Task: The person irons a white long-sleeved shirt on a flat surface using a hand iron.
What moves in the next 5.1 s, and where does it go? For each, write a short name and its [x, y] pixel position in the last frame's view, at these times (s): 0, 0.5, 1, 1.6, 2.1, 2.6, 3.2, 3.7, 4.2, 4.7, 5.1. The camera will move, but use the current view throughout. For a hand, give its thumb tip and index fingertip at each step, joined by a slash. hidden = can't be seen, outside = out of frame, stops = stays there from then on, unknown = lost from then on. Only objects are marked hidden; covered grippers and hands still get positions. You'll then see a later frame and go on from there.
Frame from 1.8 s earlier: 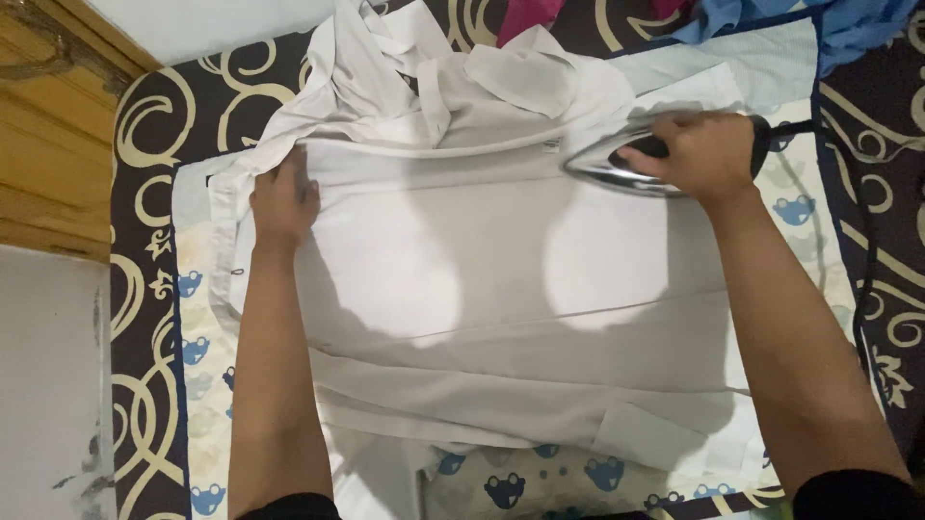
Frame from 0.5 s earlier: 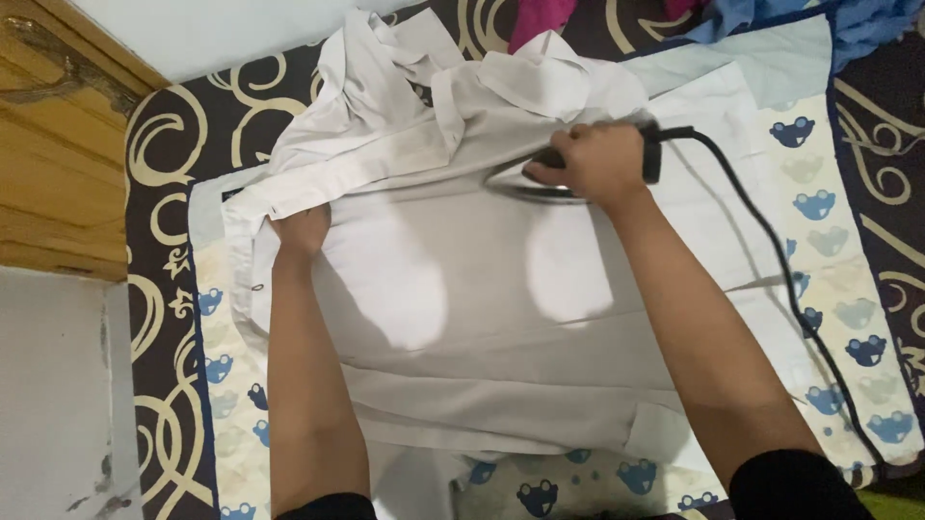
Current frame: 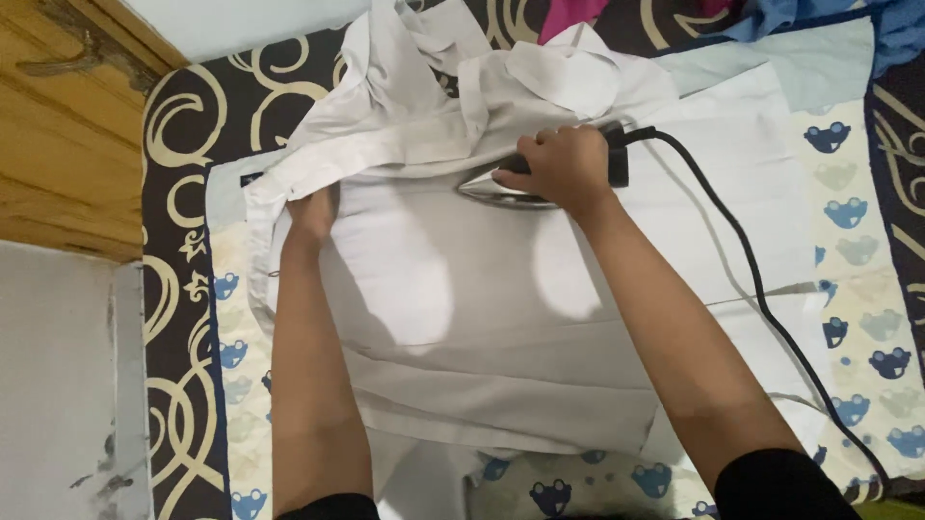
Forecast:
black and chrome corded iron: [546, 172] [518, 173] [494, 178] [442, 184] [424, 189] [444, 188] [484, 186] [419, 194] [483, 194] [616, 182] [735, 176]
left hand: [320, 163]/[312, 162] [309, 168]/[302, 170] [315, 173]/[311, 172] [325, 202]/[319, 181] [317, 202]/[312, 181] [324, 194]/[315, 182] [293, 186]/[311, 187] [296, 190]/[308, 183] [337, 201]/[327, 180] stops
right hand: [499, 174]/[540, 158] [472, 180]/[509, 158] [446, 189]/[484, 161] [395, 197]/[429, 166] [369, 200]/[408, 178] [393, 193]/[428, 176] [435, 191]/[472, 174] [364, 200]/[397, 184] [433, 198]/[471, 187] [565, 178]/[608, 166] [683, 162]/[737, 159]

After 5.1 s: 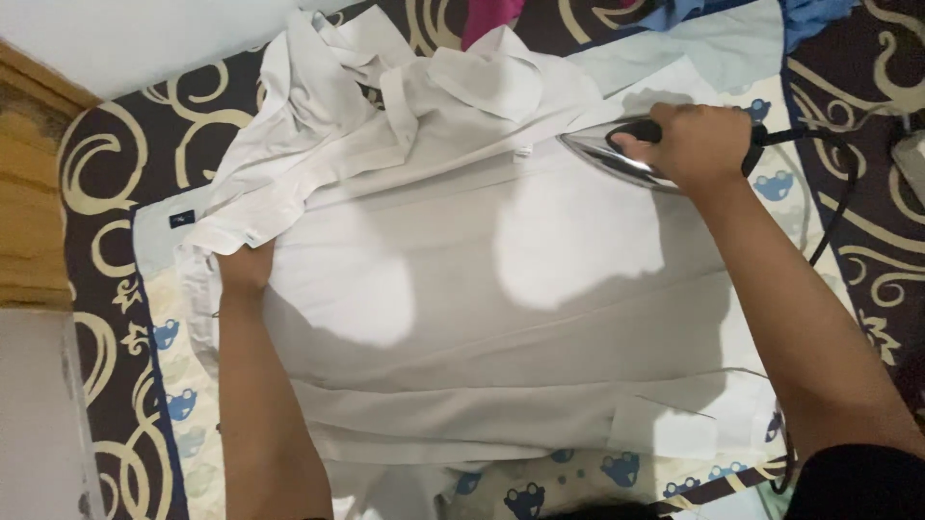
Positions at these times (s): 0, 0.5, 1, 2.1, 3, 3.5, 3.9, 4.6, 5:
black and chrome corded iron: [662, 150] [687, 156] [697, 150] [693, 120] [613, 135] [522, 167] stops
white shirt: [462, 277] [464, 272] [456, 248] [486, 220] [453, 253] stops
left hand: [274, 221]/[258, 200] [354, 221]/[339, 221] [634, 77]/[637, 68] [651, 69]/[655, 56] [281, 221]/[247, 202] [271, 221]/[242, 203] [272, 227]/[251, 208] stops
right hand: [613, 142]/[662, 133] [640, 167]/[687, 141] [650, 171]/[692, 150] [644, 117]/[683, 91] [568, 145]/[605, 118] [480, 177]/[516, 155] [490, 185]/[518, 144] [509, 198]/[514, 156] [475, 177]/[514, 161]

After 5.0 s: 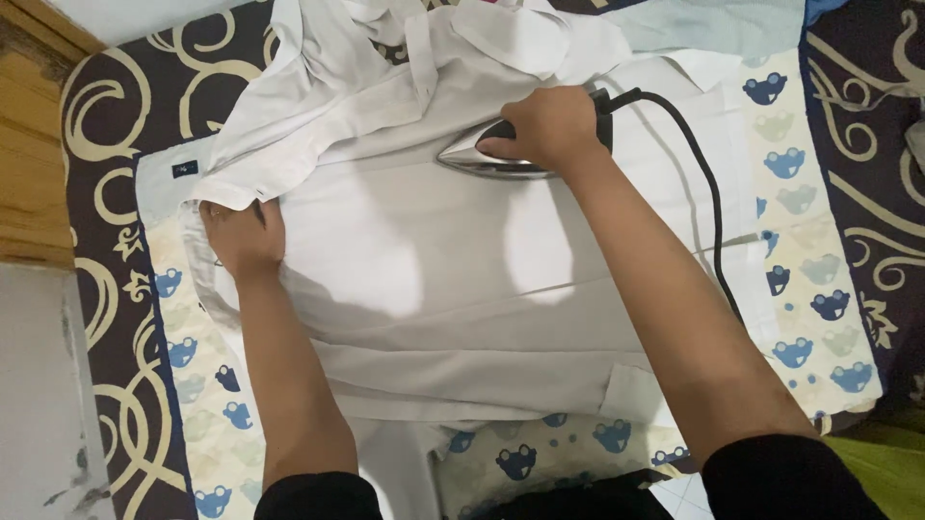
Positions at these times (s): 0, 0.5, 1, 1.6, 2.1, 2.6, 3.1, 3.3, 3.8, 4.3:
black and chrome corded iron: [528, 140] [639, 111] [693, 107] [491, 130] [350, 164] [314, 158] [301, 225] [306, 265] [395, 251] [551, 211]
white shirt: [452, 228] [452, 228] [452, 228] [443, 235] [452, 232] [451, 237] [482, 238] [486, 236] [475, 231] [475, 231]
left hand: [266, 194]/[246, 175] [264, 194]/[240, 177] [260, 189]/[232, 170] [205, 157]/[227, 152] [181, 168]/[188, 150] [184, 231]/[162, 181] [202, 255]/[195, 265] [202, 256]/[195, 270] [244, 244]/[236, 219] [323, 231]/[291, 193]
right hand: [481, 151]/[522, 135] [597, 129]/[635, 93] [661, 105]/[704, 85] [443, 125]/[492, 110] [301, 164]/[328, 111] [258, 132]/[253, 73] [244, 219]/[260, 153] [261, 263]/[281, 216] [351, 245]/[377, 211] [517, 192]/[557, 161]

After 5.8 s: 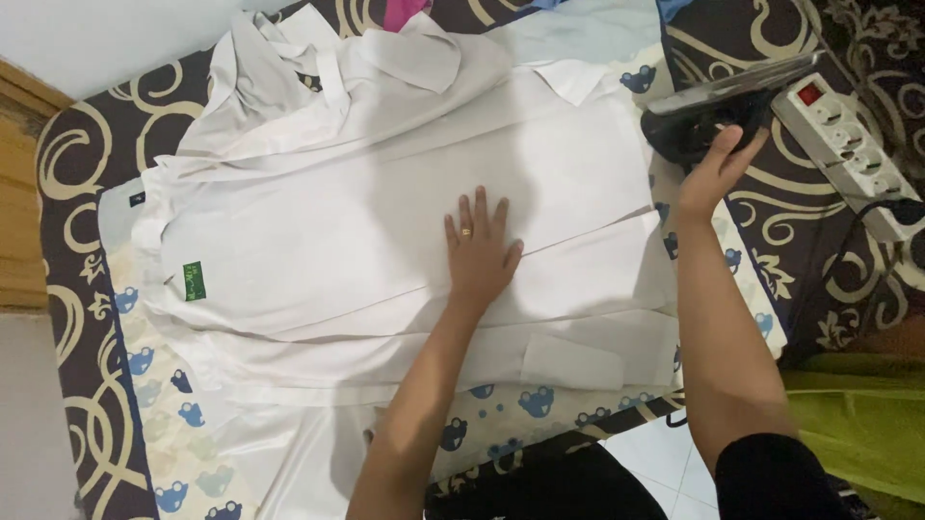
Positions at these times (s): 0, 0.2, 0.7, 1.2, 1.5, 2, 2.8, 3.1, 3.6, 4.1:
black and chrome corded iron: [718, 113] [706, 115] [682, 136] stops
white shirt: [405, 243] [405, 243] [393, 236] [393, 240] [390, 248] [386, 248] [388, 255] stops
left hand: [517, 245]/[500, 200] [510, 247]/[498, 205] [473, 296]/[473, 296] [446, 357]/[442, 341] [461, 394]/[455, 364] [426, 342]/[428, 324] [246, 286]/[248, 275] [270, 276]/[269, 257] [504, 276]/[491, 229] [497, 281]/[485, 230]
right hand: [738, 129]/[764, 117] [716, 140]/[749, 127] [558, 369]/[547, 352] [532, 365]/[530, 336] [534, 365]/[538, 350] [545, 311]/[544, 288] [619, 173]/[618, 174] [607, 172]/[616, 154] [590, 186]/[590, 178] [590, 188]/[598, 184]

